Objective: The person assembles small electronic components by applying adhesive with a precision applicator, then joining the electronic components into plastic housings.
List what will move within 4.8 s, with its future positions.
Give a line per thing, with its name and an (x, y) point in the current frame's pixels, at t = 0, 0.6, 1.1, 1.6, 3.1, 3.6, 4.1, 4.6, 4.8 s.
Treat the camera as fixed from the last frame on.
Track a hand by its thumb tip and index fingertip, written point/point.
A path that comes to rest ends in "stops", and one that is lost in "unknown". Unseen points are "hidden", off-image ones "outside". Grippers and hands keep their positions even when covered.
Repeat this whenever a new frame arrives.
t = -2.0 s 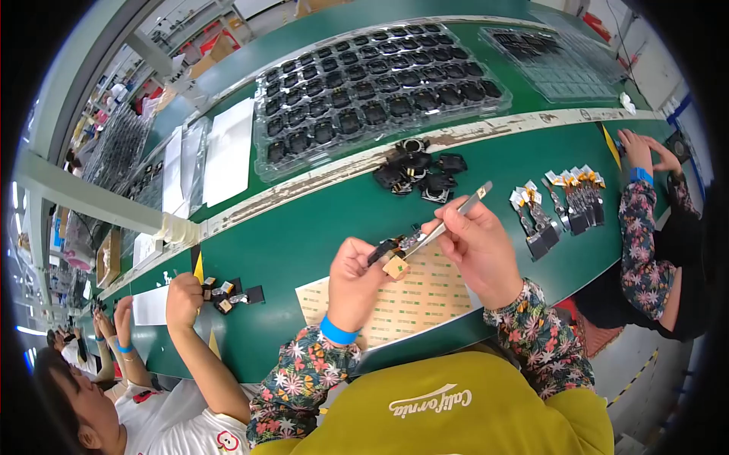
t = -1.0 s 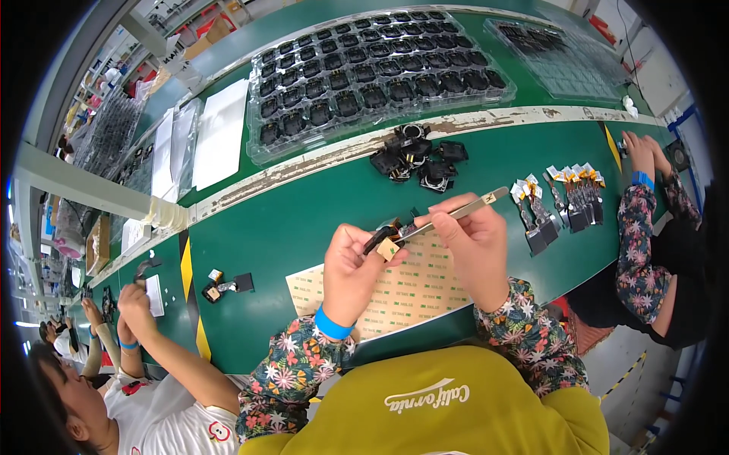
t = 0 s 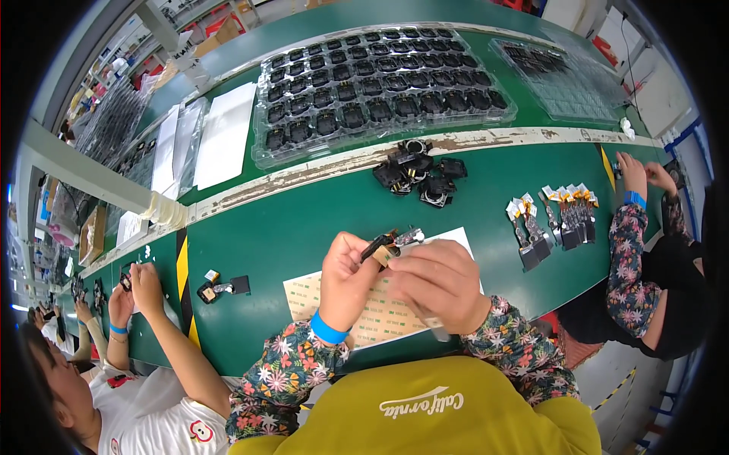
metal tweezers: (419, 307) (398, 236) (403, 234) (410, 232) (381, 300) (367, 316) (425, 287) (510, 234) (516, 220)
black housing with attached circuit: (377, 246) (381, 250) (387, 250) (361, 242) (201, 284) stops
black plastic housing: hidden hidden hidden hidden hidden (383, 171) (353, 214) (353, 241) (357, 245)
tan adhesive square: (382, 256) (387, 262) (375, 254) (363, 247) hidden hidden hidden hidden hidden
left hand: (374, 257)/(368, 251) (383, 263)/(377, 253) (382, 260)/(380, 250) (365, 244)/(362, 236) (330, 193)/(332, 176) (386, 174)/(389, 158) (341, 205)/(353, 179) (351, 248)/(347, 206) (367, 250)/(364, 219)
right hand: (401, 283)/(404, 277) (401, 253)/(404, 236) (400, 255)/(405, 244) (397, 252)/(406, 234) (377, 299)/(388, 291) (380, 313)/(376, 305) (431, 275)/(431, 268) (513, 238)/(520, 236) (516, 223)/(520, 223)

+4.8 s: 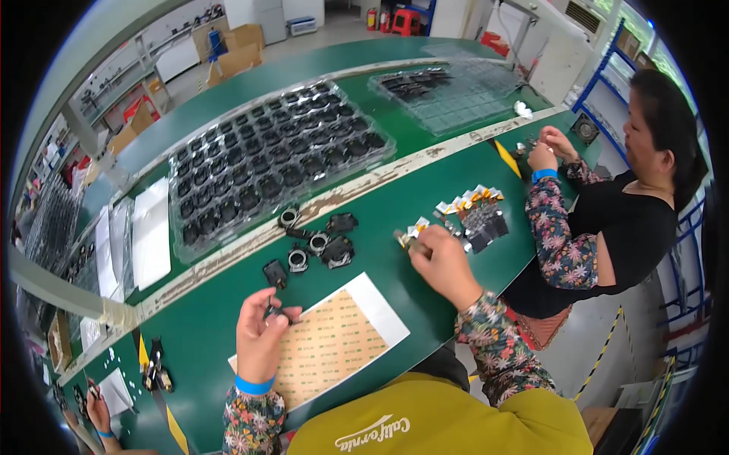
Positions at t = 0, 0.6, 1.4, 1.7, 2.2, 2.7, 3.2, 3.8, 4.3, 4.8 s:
metal tweezers: (416, 246) (326, 257) (309, 296) (320, 308) (321, 327) (322, 330) (313, 341) (316, 334) (316, 337) (329, 298)
black plastic housing: (275, 313) (298, 333) (288, 316) (293, 307) (292, 306) (293, 311) (290, 316) (289, 312) (288, 314) (283, 317)
circuit with screen and battery: (419, 250) (330, 295) hidden hidden hidden (319, 308) (314, 315) (314, 311) (314, 313) (306, 308)
left hand: (284, 315)/(275, 289) (290, 317)/(287, 320) (281, 326)/(279, 301) (285, 320)/(286, 294) (288, 319)/(292, 293) (289, 320)/(292, 302) (288, 319)/(288, 311) (290, 322)/(289, 301) (287, 321)/(287, 305) (283, 317)/(277, 314)
right hand: (416, 249)/(421, 246) (310, 275)/(314, 279) (303, 305)/(300, 294) (322, 304)/(304, 295) (329, 313)/(299, 310) (328, 318)/(300, 313) (321, 325)/(297, 319) (325, 322)/(298, 313) (323, 325)/(296, 316) (332, 299)/(315, 292)

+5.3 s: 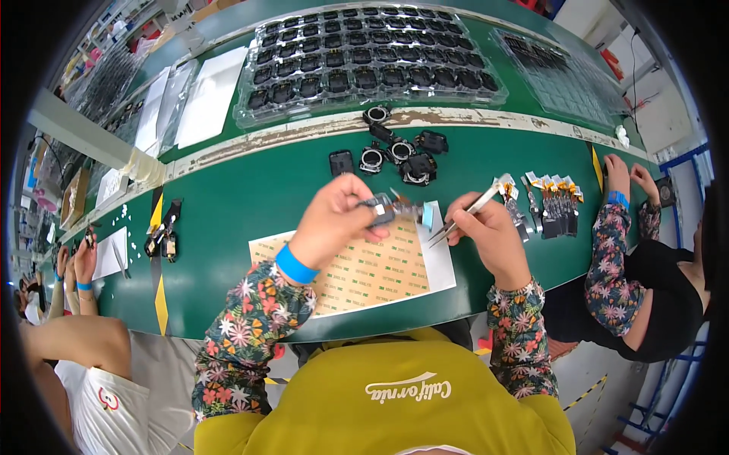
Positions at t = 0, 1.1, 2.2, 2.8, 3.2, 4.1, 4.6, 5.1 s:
metal tweezers: (468, 212) (437, 176) (459, 157) (431, 186) (431, 184) (432, 224) (452, 233) (400, 203)
black plastic housing: (377, 210) (392, 254) (393, 241) (362, 194) (361, 194) (358, 195) (358, 196) (373, 212)
circuit with screen and battery: (410, 210) (417, 280) (415, 266) (397, 187) (392, 189) (396, 192) (397, 197) (406, 217)
tan adhesive square: hidden (408, 216) (419, 193) (367, 201) (373, 206) (367, 206) (368, 207) (377, 225)
left hand: (372, 211)/(368, 201) (382, 258)/(392, 249) (383, 245)/(389, 236) (363, 203)/(358, 195) (364, 205)/(361, 194) (362, 201)/(357, 193) (361, 204)/(355, 196) (372, 221)/(369, 209)
right hand: (456, 210)/(450, 217) (420, 189)/(420, 185) (449, 156)/(445, 154) (416, 188)/(417, 175) (423, 183)/(423, 174) (398, 213)/(397, 210) (408, 219)/(405, 206) (388, 217)/(396, 198)

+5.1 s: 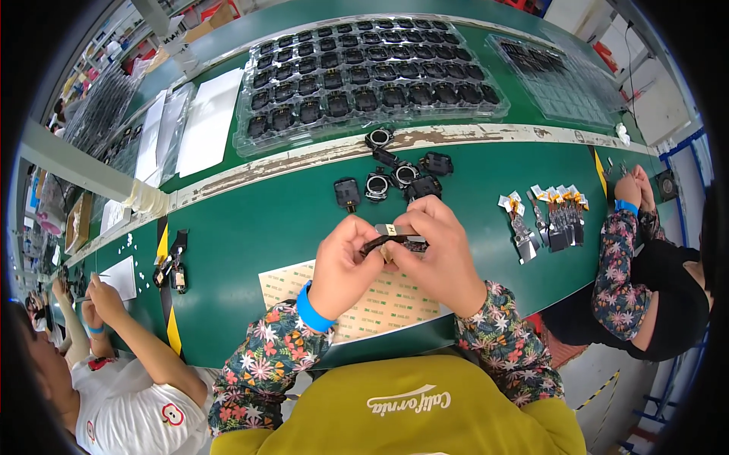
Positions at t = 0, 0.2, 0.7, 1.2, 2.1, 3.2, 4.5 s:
metal tweezers: (408, 230) (408, 226) (393, 231) (357, 277) (513, 231) (397, 265) (389, 280)
black plastic housing: (382, 242) (383, 238) (377, 242) (196, 270) (185, 281) stops
black plastic housing: (347, 192) (347, 192) (347, 192) (347, 192) (344, 205) (366, 242) (353, 249)
circuit with screen and battery: (415, 243) (416, 241) (404, 243) (223, 251) (198, 256) stops
circuit with screen and battery: (523, 231) (523, 231) (523, 231) (523, 231) (523, 221) hidden (373, 251)
left hand: (381, 248)/(377, 238) (385, 248)/(379, 235) (383, 252)/(382, 232) (203, 267)/(198, 261) (336, 203)/(336, 192) (359, 247)/(372, 230) (352, 253)/(356, 243)
right hand: (396, 244)/(403, 225) (398, 241)/(406, 223) (396, 247)/(400, 227) (375, 283)/(369, 270) (517, 236)/(523, 230) (408, 251)/(378, 233) (394, 268)/(370, 249)

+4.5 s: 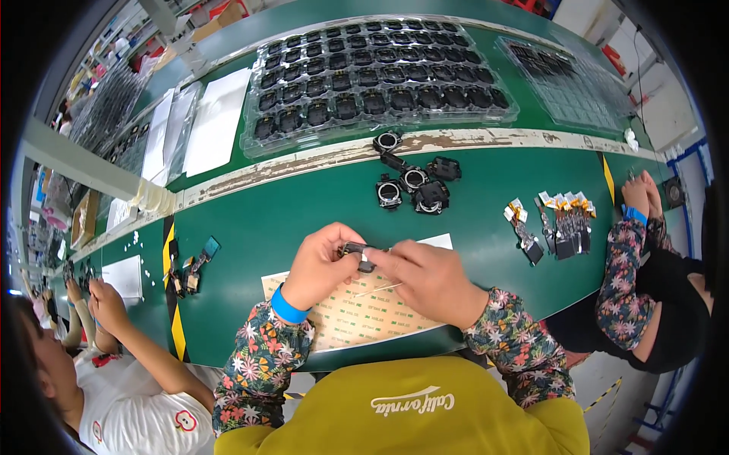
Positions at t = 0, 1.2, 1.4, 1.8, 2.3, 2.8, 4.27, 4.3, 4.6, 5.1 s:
metal tweezers: (393, 286) (431, 213) (428, 212) (421, 210) (434, 207) (459, 202) (442, 239) (442, 240) (441, 262) (449, 289)
black plastic housing: (358, 254) (389, 289) (392, 288) (393, 287) (392, 288) (390, 276) (370, 241) (370, 241) (370, 242) (363, 244)
circuit with screen and battery: (377, 257) (418, 311) (420, 311) (423, 311) (422, 312) (420, 293) (396, 234) (396, 234) (392, 235) (391, 240)
tan adhesive square: hidden (413, 264) (413, 264) (413, 264) (418, 266) (409, 244) (378, 250) stops
left hand: (357, 258)/(361, 247) (379, 291)/(390, 284) (381, 293)/(392, 284) (384, 292)/(393, 284) (384, 292)/(393, 284) (386, 279)/(393, 270) (372, 250)/(370, 239) stops
right hand: (398, 273)/(374, 254) (413, 222)/(414, 230) (410, 224)/(412, 231) (405, 222)/(411, 234) (419, 208)/(417, 224) (443, 201)/(433, 208) (416, 242)/(410, 233) (416, 244)/(410, 234) (410, 256)/(399, 246) (416, 258)/(403, 253)

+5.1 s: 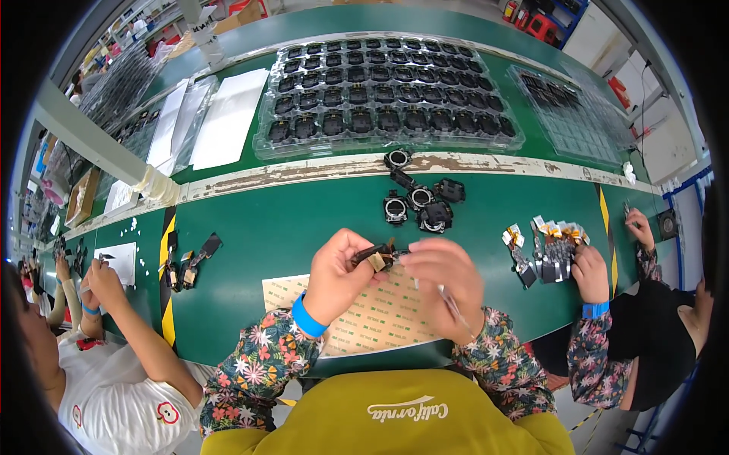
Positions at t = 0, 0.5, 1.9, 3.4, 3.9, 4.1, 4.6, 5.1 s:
metal tweezers: (450, 304) (405, 263) hidden (482, 248) (496, 246) (511, 233) (453, 223) (421, 268)
black plastic housing: (368, 255) (374, 270) (243, 246) (185, 277) stops
black plastic housing: (395, 209) (395, 209) (395, 209) (356, 255) (376, 266) (359, 267) (352, 277) (363, 267)
circuit with screen and battery: (395, 254) (405, 270) (272, 232) (207, 263) stops
circuit with screen and battery: (521, 257) (521, 257) (521, 257) (521, 257) (498, 252) (493, 253) (426, 252) (397, 269)
tan adhesive square: (376, 262) (384, 276) (250, 246) hidden hidden hidden hidden hidden
left hand: (373, 260)/(371, 252) (383, 272)/(381, 263) (248, 250)/(247, 229) (333, 240)/(352, 230) (365, 264)/(371, 250) (361, 261)/(364, 250) (356, 274)/(362, 237) (365, 275)/(378, 254)
right hand: (420, 273)/(409, 267) (398, 272)/(404, 258) (392, 283)/(388, 272) (478, 261)/(492, 254) (503, 250)/(504, 248) (495, 238)/(492, 230) (429, 235)/(421, 219) (407, 264)/(397, 249)

